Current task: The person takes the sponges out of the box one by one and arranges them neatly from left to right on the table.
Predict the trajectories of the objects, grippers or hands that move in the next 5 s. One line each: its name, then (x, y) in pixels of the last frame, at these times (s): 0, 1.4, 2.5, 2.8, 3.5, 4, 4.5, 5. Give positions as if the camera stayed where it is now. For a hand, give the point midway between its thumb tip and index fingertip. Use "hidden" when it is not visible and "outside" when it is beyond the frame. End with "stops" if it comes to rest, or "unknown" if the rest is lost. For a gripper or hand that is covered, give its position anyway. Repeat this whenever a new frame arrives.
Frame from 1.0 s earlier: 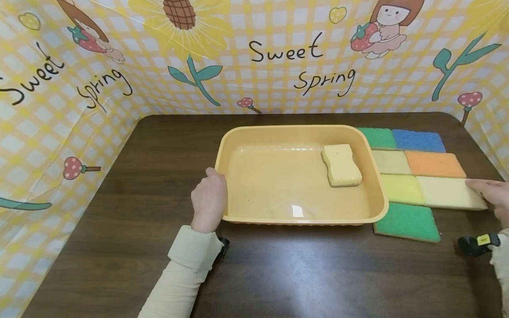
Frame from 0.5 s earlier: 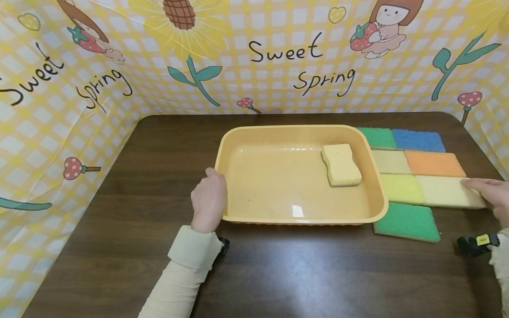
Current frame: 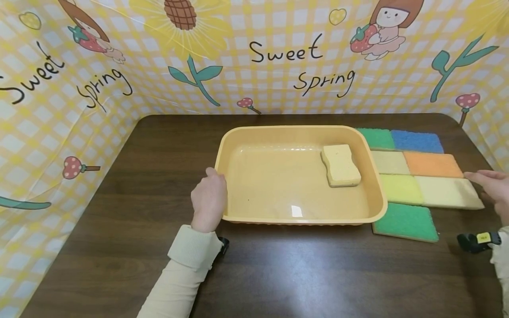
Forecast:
right hand: (464, 168) (347, 144) (336, 163) (337, 166) (335, 170) (331, 170) (332, 173) (331, 178)

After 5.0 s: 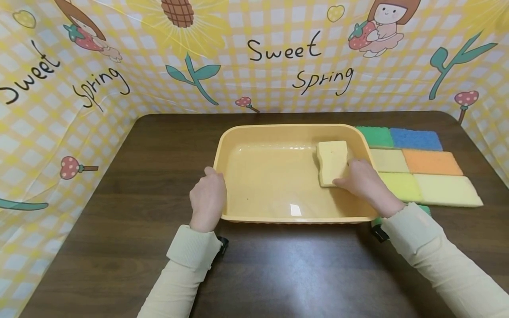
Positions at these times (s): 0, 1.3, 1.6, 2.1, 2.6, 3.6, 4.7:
yellow wavy-edged sponge: (333, 163) (325, 161) (323, 162) (322, 162) (325, 161) (345, 164) (393, 168)
right hand: (331, 177) (326, 170) (324, 169) (323, 164) (327, 159) (352, 148) (405, 152)

